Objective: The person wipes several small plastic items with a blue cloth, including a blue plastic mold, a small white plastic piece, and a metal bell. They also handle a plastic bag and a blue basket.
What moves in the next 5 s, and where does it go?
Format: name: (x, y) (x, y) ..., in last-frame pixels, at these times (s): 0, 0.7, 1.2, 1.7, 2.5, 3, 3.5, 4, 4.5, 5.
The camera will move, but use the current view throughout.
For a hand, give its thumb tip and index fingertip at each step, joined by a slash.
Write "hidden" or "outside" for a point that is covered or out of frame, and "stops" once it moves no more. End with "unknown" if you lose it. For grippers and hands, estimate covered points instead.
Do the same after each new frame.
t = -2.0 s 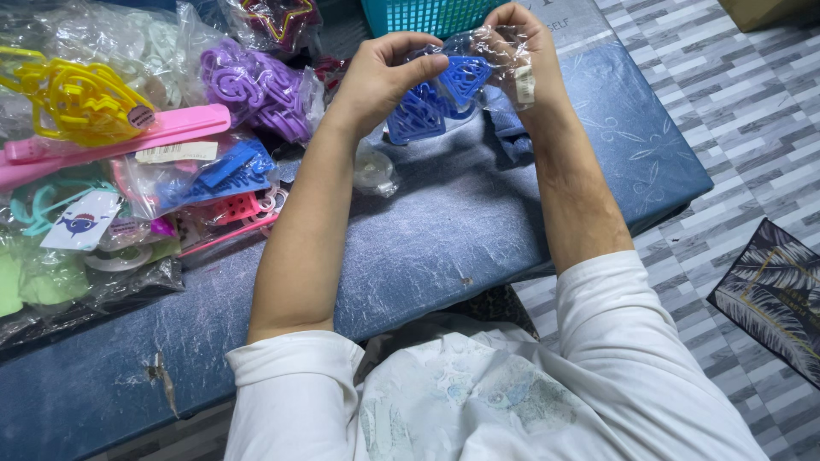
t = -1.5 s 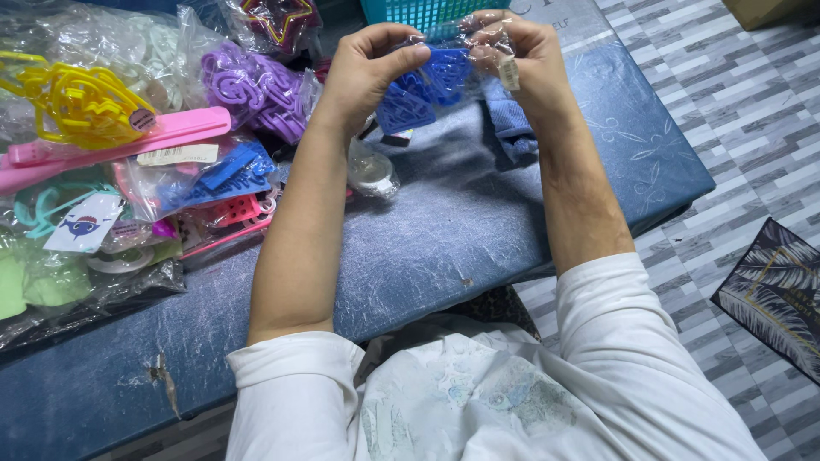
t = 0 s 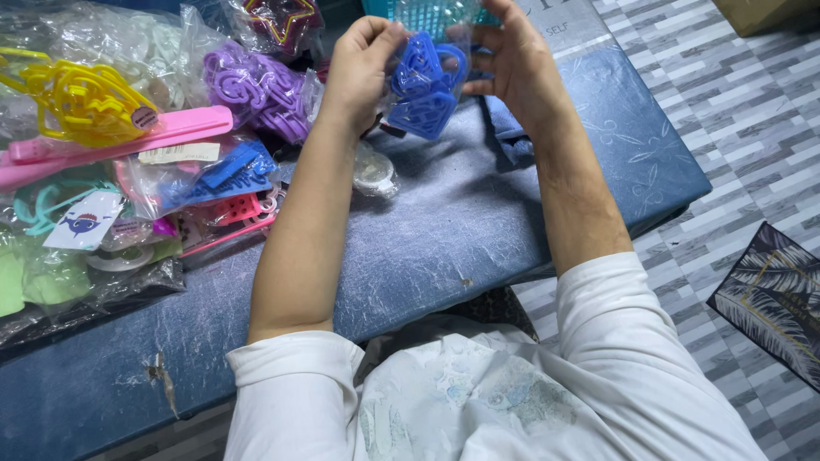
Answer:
blue plastic mold in clear wrapper: (425, 85) (433, 58) (428, 52) (441, 34) (420, 48) (425, 43) (425, 50) (418, 56) (406, 54) (440, 96)
blue cloth: (509, 131) (509, 131) (509, 131) (509, 131) (509, 131) (509, 131) (509, 131) (509, 131) (511, 87) (487, 107)
left hand: (398, 22)/(403, 30) (417, 37)/(413, 19) (401, 25)/(405, 7) (398, 19)/(390, 0) (394, 19)/(423, 22) (417, 75)/(421, 29) (409, 87)/(417, 37) (402, 36)/(411, 14) (386, 26)/(391, 2) (434, 66)/(446, 43)
right hand: (493, 26)/outside (460, 56)/(446, 38) (447, 91)/(438, 52) (447, 71)/(456, 41) (454, 44)/(460, 12) (455, 40)/(462, 23) (460, 36)/(455, 15) (447, 50)/(446, 30) (491, 133)/(478, 82) (455, 61)/(457, 20)

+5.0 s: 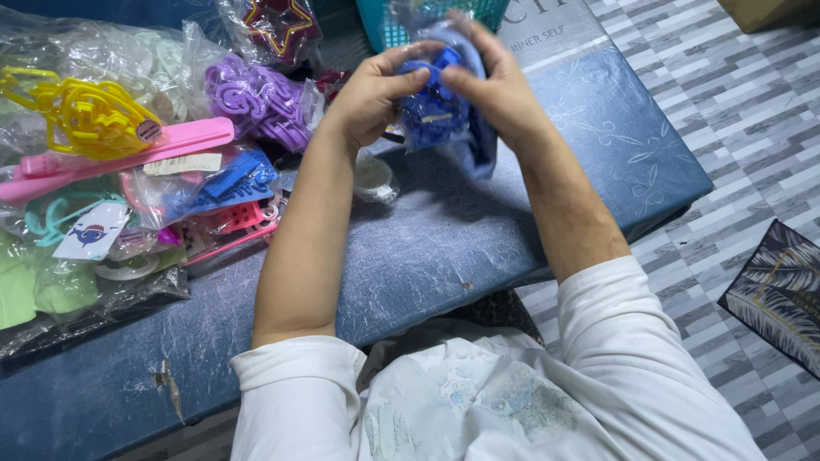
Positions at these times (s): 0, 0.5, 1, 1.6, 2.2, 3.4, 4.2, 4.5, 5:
blue plastic mold in clear wrapper: (433, 102) (433, 114) (438, 101) (344, 71) (287, 186) (278, 183) stops
blue cloth: (477, 113) (478, 120) (476, 134) (452, 109) (356, 168) (444, 152) (463, 122) (454, 147) (468, 139)
white plastic scoop in clear wrapper: (373, 179) (373, 179) (373, 179) (373, 179) (373, 179) (414, 98) (458, 87) (442, 86) (467, 72)
left hand: (427, 73)/(439, 50) (428, 76)/(441, 46) (409, 84)/(415, 79) (336, 55)/(333, 17) (267, 142)/(272, 135) (387, 114)/(386, 91) (431, 116)/(435, 80) (425, 104)/(414, 79) (438, 124)/(447, 83)
right hand: (448, 67)/(448, 27) (455, 63)/(449, 39) (449, 65)/(446, 42) (463, 41)/(461, 30) (374, 173)/(368, 143) (440, 76)/(440, 62) (508, 19)/(481, 27) (453, 62)/(438, 49) (495, 22)/(474, 35)

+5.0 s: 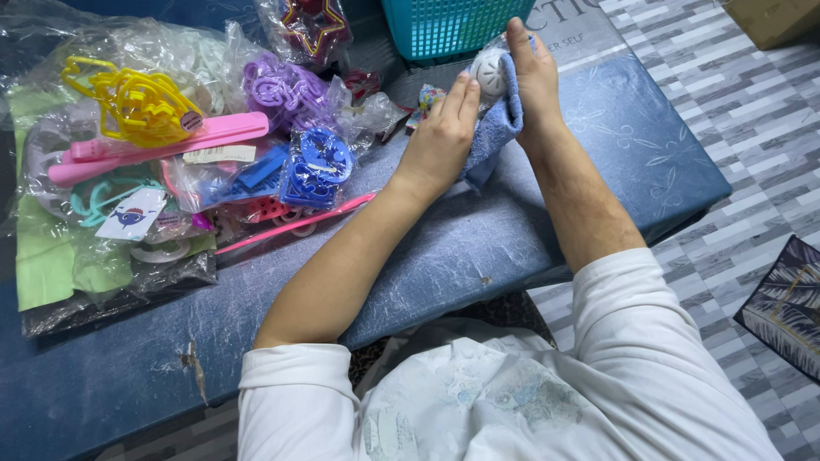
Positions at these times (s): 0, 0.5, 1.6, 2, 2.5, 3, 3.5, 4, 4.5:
blue cloth: (495, 125) (525, 91) (481, 128) (466, 146) (455, 148) (447, 148) (444, 157) stops
white plastic scoop in clear wrapper: (489, 72) (468, 70) (462, 43) (435, 63) (409, 67) (382, 45) (262, 120) (263, 134) hidden
left hand: (460, 119)/(471, 80) (438, 102)/(454, 102) (442, 81)/(453, 77) (443, 131)/(423, 121) (403, 77)/(405, 74) (392, 73)/(385, 63) (258, 132)/(237, 116) (265, 150)/(236, 127) (315, 75)/(292, 59)
right hand: (520, 21)/(498, 35) (576, 10)/(531, 19) (486, 52)/(470, 43) (441, 93)/(436, 92) (434, 126)/(425, 106) (430, 106)/(430, 102) (424, 116)/(423, 108) (421, 121)/(421, 113) (419, 122)/(419, 109)

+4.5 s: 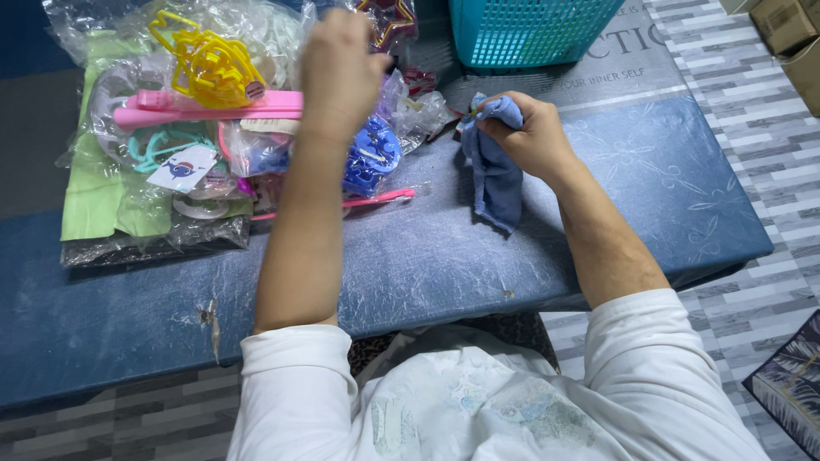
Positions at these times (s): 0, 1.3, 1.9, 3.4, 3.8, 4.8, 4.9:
blue cloth: (495, 164) (551, 67) (562, 102) (520, 99) (529, 125) (522, 147) (525, 147)
red star cutter in clear wrapper: (418, 81) (490, 93) (553, 66) (478, 74) (353, 26) (298, 82) (298, 82)
empty clear plastic bag: (422, 115) (470, 146) (484, 94) (457, 147) (457, 147) (457, 147) (476, 139)
left hand: (387, 60)/(368, 40) (483, 87)/(494, 87) (463, 106)/(476, 100) (486, 82)/(483, 70) (342, 22)/(327, 0) (444, 107)/(426, 79) (471, 175)/(460, 125)
right hand: (479, 123)/(481, 110) (512, 96)/(539, 43) (584, 51)/(577, 57) (492, 116)/(492, 95) (522, 84)/(531, 46) (513, 111)/(524, 86) (509, 119)/(534, 79)

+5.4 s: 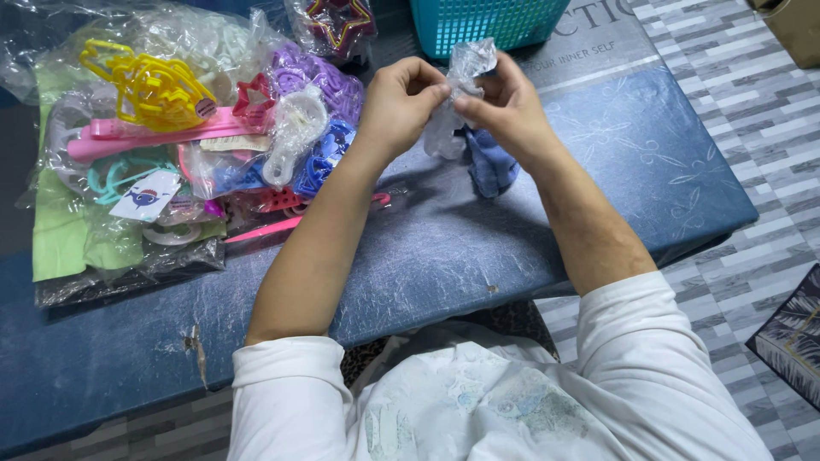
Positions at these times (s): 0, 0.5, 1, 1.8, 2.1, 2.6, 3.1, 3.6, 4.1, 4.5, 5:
blue cloth: (492, 161) (492, 161) (492, 161) (486, 134) (505, 136) (523, 123) stops
empty clear plastic bag: (459, 95) (437, 70) (468, 108) (404, 27) (373, 60) (452, 94) (458, 79) (460, 84) (447, 83) (456, 96) (455, 116)
left hand: (446, 87)/(442, 88) (388, 51)/(391, 51) (463, 102)/(455, 82) (346, 17)/(344, 31) (394, 52)/(366, 67) (436, 100)/(419, 102) (470, 106)/(465, 107) (443, 91)/(445, 92) (462, 118)/(456, 93) (453, 126)/(450, 109) (447, 120)/(440, 116)
right hand: (468, 93)/(477, 62) (500, 59)/(493, 66) (483, 71)/(481, 76) (480, 129)/(476, 92) (491, 96)/(488, 46) (475, 78)/(482, 73) (464, 89)/(466, 91) (471, 89)/(473, 91) (460, 98)/(472, 109) (455, 110)/(466, 77) (460, 103)/(464, 97)

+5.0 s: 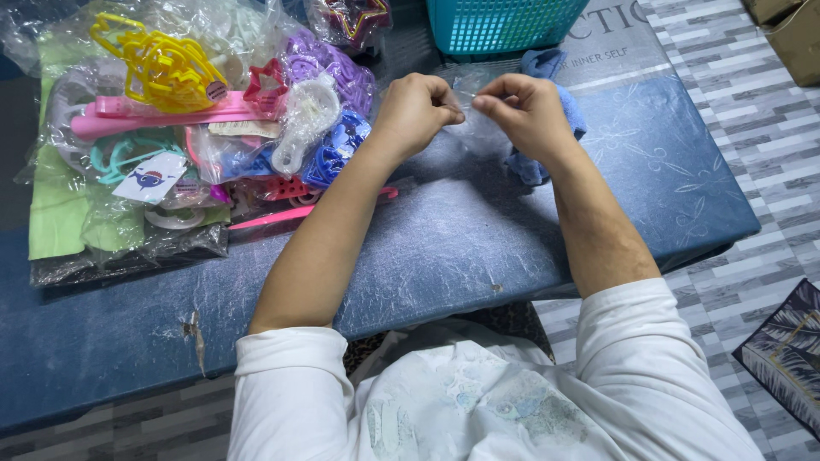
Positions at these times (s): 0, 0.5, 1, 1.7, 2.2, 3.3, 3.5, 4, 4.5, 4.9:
empty clear plastic bag: (473, 115) (466, 108) (472, 101) (453, 105) (429, 79) (438, 69) (431, 71) (403, 80) (459, 77) (452, 74)
left hand: (459, 119)/(452, 114) (444, 101)/(446, 89) (473, 98)/(460, 102) (424, 91)/(438, 87) (361, 46)/(369, 34) (347, 20)/(358, 30) (342, 26)/outside (482, 102)/(479, 101) (441, 57)/(436, 53) (427, 78)/(439, 73)
right hand: (473, 102)/(477, 96) (469, 109)/(474, 109) (465, 114)/(469, 116) (466, 133)/(481, 117) (495, 95)/(498, 68) (530, 58)/(542, 30) (520, 65)/(542, 30) (491, 86)/(509, 52) (495, 99)/(493, 81) (490, 88)/(493, 73)

